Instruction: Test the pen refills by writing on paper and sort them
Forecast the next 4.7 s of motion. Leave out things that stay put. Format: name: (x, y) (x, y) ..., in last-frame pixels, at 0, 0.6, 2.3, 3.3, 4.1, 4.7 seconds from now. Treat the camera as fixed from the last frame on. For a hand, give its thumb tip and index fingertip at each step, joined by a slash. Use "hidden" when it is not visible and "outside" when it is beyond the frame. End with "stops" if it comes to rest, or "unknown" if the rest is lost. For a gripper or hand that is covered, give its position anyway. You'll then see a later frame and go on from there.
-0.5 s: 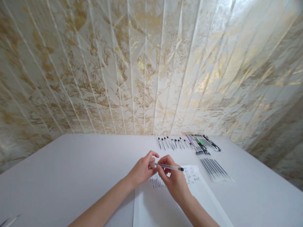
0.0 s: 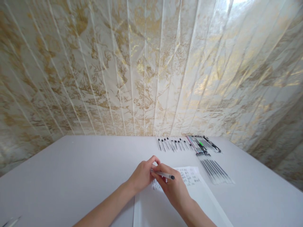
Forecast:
clear pen with black end: (163, 174) (210, 169) hidden hidden hidden hidden
clear pen barrel: hidden hidden hidden (148, 159) (142, 156) (132, 143)
black ink refill: hidden hidden hidden hidden (155, 157) (145, 147)
left hand: (155, 175)/(160, 169) (161, 174)/(166, 164) (147, 159)/(151, 155) (140, 159)/(146, 155) (141, 155)/(141, 157) (129, 142)/(128, 144)
right hand: (156, 172)/(154, 174) (201, 156)/(203, 160) (156, 141)/(158, 138) (154, 161)/(153, 159) (166, 154)/(163, 155) (172, 157)/(169, 158)

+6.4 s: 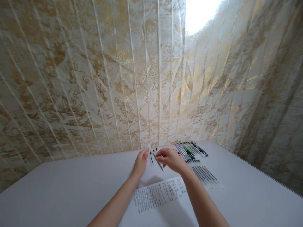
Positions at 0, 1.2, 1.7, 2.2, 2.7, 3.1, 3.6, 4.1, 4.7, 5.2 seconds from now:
clear pen barrel: (159, 162) (134, 162) (134, 162) (133, 164) (134, 164) (135, 165) (135, 164) (136, 165) (134, 160) (136, 174)
black pen end plug: hidden (143, 157) (141, 160) (140, 160) hidden hidden hidden (143, 162) (137, 153) (132, 159)
left hand: (148, 151)/(151, 150) (135, 162)/(135, 173) (135, 163)/(135, 172) (134, 165)/(137, 171) (136, 166)/(139, 169) (137, 168)/(141, 167) (138, 168)/(142, 167) (138, 167)/(142, 168) (137, 160)/(139, 163) (135, 163)/(137, 164)
right hand: (157, 159)/(156, 160) (144, 153)/(142, 155) (141, 157)/(139, 156) (140, 160)/(142, 161) (142, 159)/(145, 166) (141, 158)/(146, 167) (142, 159)/(145, 166) (143, 158)/(146, 167) (143, 154)/(145, 166) (145, 162)/(144, 167)

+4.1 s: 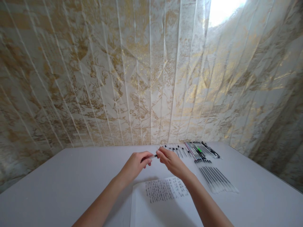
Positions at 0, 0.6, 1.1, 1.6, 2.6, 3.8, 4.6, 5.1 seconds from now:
clear pen barrel: (150, 158) (148, 153) (148, 166) (167, 176) (162, 191) (161, 191) (161, 191) (165, 189)
black pen end plug: (156, 156) (151, 147) (145, 152) (178, 168) (172, 186) (172, 186) (171, 185) (175, 184)
left hand: (152, 160)/(155, 161) (151, 153)/(152, 157) (148, 157)/(149, 157) (146, 170)/(149, 172) (140, 186)/(143, 185) (140, 186)/(143, 185) (140, 185)/(143, 185) (137, 183)/(142, 171)
right hand: (157, 152)/(159, 161) (156, 149)/(158, 160) (158, 156)/(157, 161) (157, 184)/(153, 186) (151, 196)/(150, 200) (151, 196)/(150, 200) (152, 198)/(150, 201) (153, 193)/(152, 198)

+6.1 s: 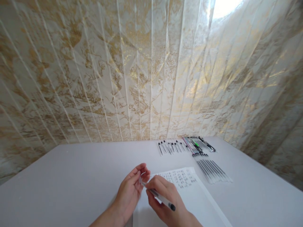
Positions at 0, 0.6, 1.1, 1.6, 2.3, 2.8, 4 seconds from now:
clear pen barrel: (160, 197) (150, 201) (212, 167) hidden hidden hidden hidden
black pen end plug: (172, 207) (155, 208) hidden hidden hidden hidden hidden
left hand: (142, 173)/(144, 166) (147, 176)/(149, 176) (155, 182)/(159, 184) (155, 181)/(158, 184) (155, 182)/(158, 184) (157, 151)/(160, 145) (160, 148)/(160, 146)
right hand: (152, 192)/(147, 194) (149, 192)/(142, 195) (205, 158)/(207, 163) (221, 166)/(223, 169) (217, 166)/(218, 164) (212, 159)/(213, 158) (208, 160)/(207, 156)

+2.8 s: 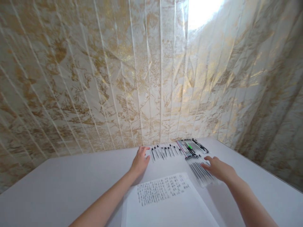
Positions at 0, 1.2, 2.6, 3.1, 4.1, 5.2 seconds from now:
clear pen barrel: hidden hidden (130, 161) (134, 169) (138, 164) (137, 162)
black ink refill: hidden hidden (140, 171) (138, 166) (147, 158) hidden
left hand: (148, 157)/(151, 151) (152, 154)/(153, 152) (128, 166)/(130, 165) (132, 171)/(132, 175) (139, 164)/(143, 169) (141, 164)/(143, 165)
right hand: (203, 162)/(205, 160) (199, 163)/(199, 159) (151, 157)/(149, 159) (147, 163)/(149, 165) (154, 149)/(152, 154) (151, 159)/(153, 154)

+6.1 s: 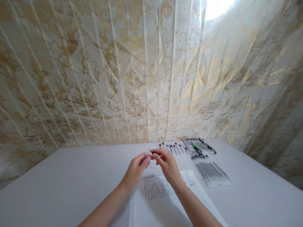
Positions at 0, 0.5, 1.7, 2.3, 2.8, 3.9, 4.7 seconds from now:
clear pen barrel: (147, 157) (148, 158) (151, 162) (150, 162) (151, 163) (151, 162) (170, 151)
black pen end plug: (153, 153) (156, 153) (157, 160) (156, 160) hidden hidden hidden
left hand: (151, 157)/(152, 161) (152, 159)/(154, 164) (151, 164)/(151, 170) (151, 164)/(151, 169) (152, 165)/(151, 170) (151, 164)/(151, 171) (153, 168)/(156, 167)
right hand: (154, 154)/(151, 152) (156, 154)/(151, 151) (157, 154)/(162, 169) (156, 155)/(159, 162) (156, 155)/(160, 166) (156, 155)/(159, 165) (178, 141)/(171, 149)

